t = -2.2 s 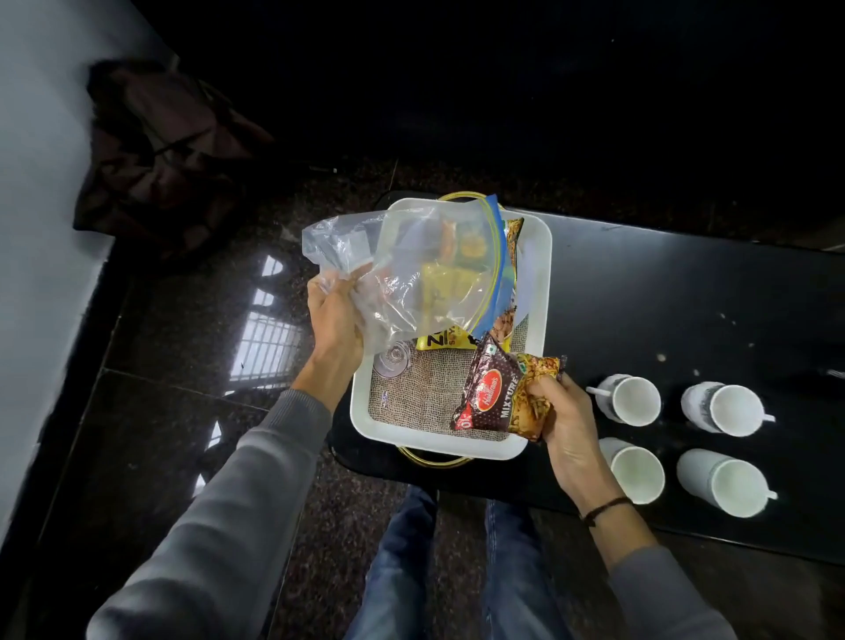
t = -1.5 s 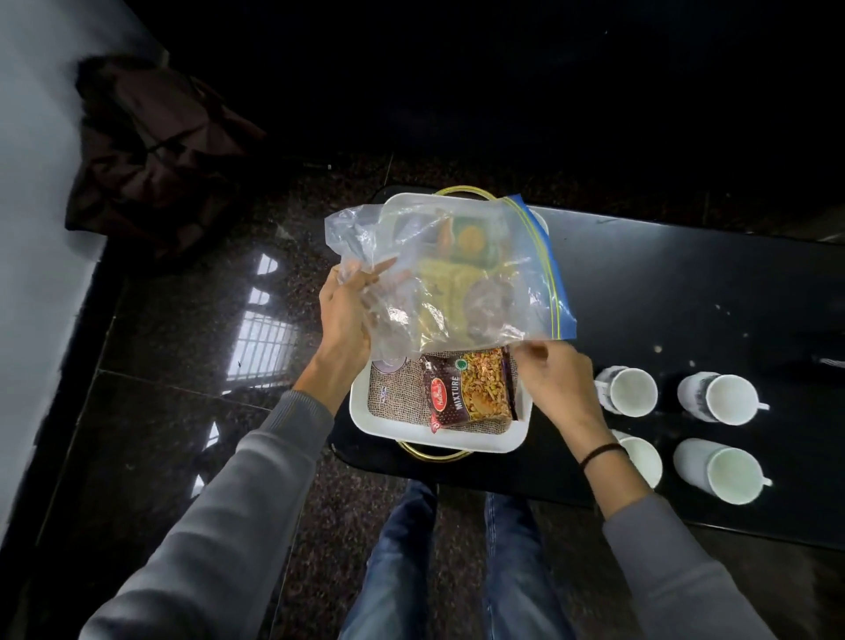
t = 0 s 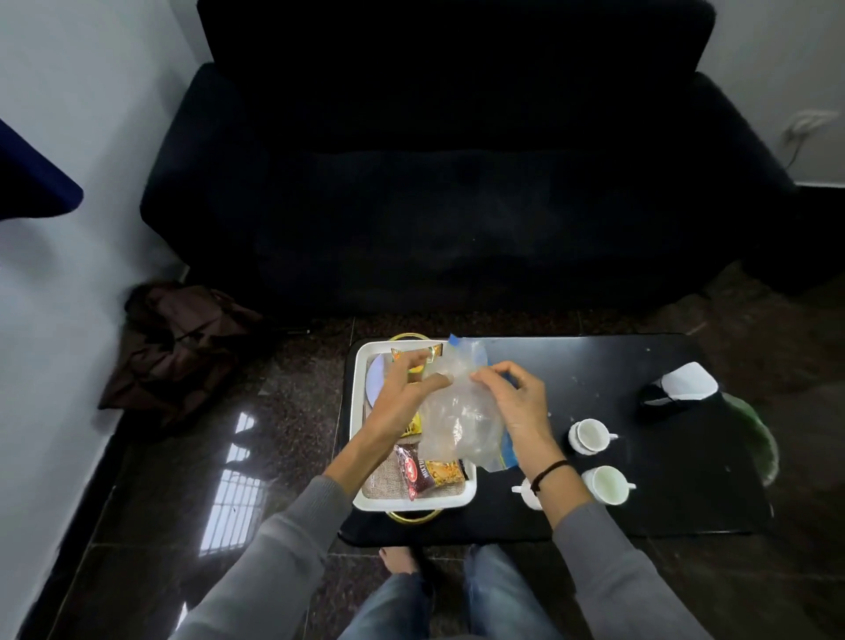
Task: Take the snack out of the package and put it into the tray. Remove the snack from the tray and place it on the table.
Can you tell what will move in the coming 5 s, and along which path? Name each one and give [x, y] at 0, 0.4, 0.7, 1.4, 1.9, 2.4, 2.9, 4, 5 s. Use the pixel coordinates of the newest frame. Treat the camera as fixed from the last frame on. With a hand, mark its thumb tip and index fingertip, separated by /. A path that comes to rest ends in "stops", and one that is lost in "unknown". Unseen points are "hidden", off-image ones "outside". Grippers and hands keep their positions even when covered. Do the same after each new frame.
clear zip bag with blue seal: [463, 406] [502, 418] [548, 373] [762, 415] [815, 453] [767, 420] [779, 416] hidden hidden
yellow Zoff soya chunks packet: [413, 412] [413, 412] [413, 412] [413, 412] [413, 412] [413, 412] [413, 412] [413, 412] [423, 396]
left hand: [449, 374]/[438, 351] [528, 420]/[517, 385] [536, 383]/[548, 382] [762, 429]/[740, 407] [806, 463]/[786, 446] [771, 439]/[764, 439] [772, 439]/[768, 438] [515, 411]/[512, 404] [394, 382]/[404, 396]
right hand: [473, 375]/[479, 386] [515, 361]/[516, 366] [560, 347]/[573, 339] [749, 417]/[762, 381] [821, 457]/[831, 445] [791, 428]/[807, 452] [773, 434]/[769, 442] [524, 399]/[522, 402] [443, 367]/[444, 384]

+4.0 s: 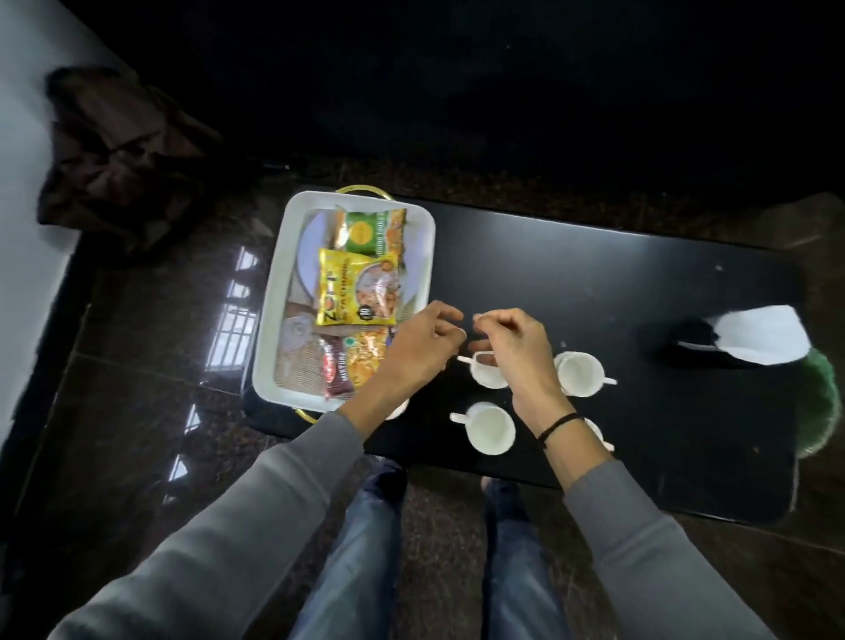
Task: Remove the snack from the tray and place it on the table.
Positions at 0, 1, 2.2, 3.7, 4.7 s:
yellow Zoff soya chunks packet: [358, 286] [358, 284] [446, 268] [485, 261] [488, 258]
left hand: [460, 333]/[462, 320] [319, 257]/[332, 278] [436, 248]/[438, 254] [441, 302]/[454, 252] [355, 240]/[351, 241]
right hand: [479, 318]/[478, 320] [386, 248]/[387, 272] [447, 247]/[449, 247] [489, 278]/[490, 266] [359, 252]/[372, 242]

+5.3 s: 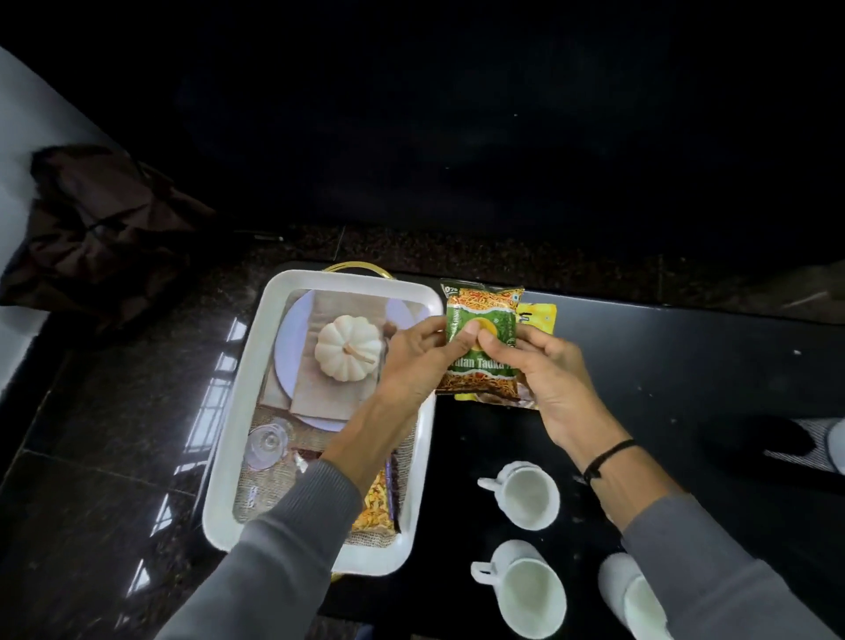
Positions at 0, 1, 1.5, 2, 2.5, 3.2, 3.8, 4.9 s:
maroon Mixture snack packet: [371, 499] [371, 499] [371, 499] [343, 494] [329, 451] [446, 386] [650, 384] [688, 365]
green snack packet: [481, 340] [586, 355] [590, 349] stops
left hand: [477, 328]/[472, 324] [551, 364]/[552, 356] [479, 373]/[486, 364] [322, 455]/[281, 437] [307, 440]/[305, 440] [443, 380]/[436, 361] [637, 378]/[612, 365] [625, 373]/[630, 371]
right hand: [478, 341]/[484, 329] [594, 346]/[600, 347] [514, 356]/[528, 345] [342, 473]/[382, 430] [349, 418]/[364, 418] [448, 384]/[458, 367] [655, 374]/[642, 373] [687, 380]/[699, 365]

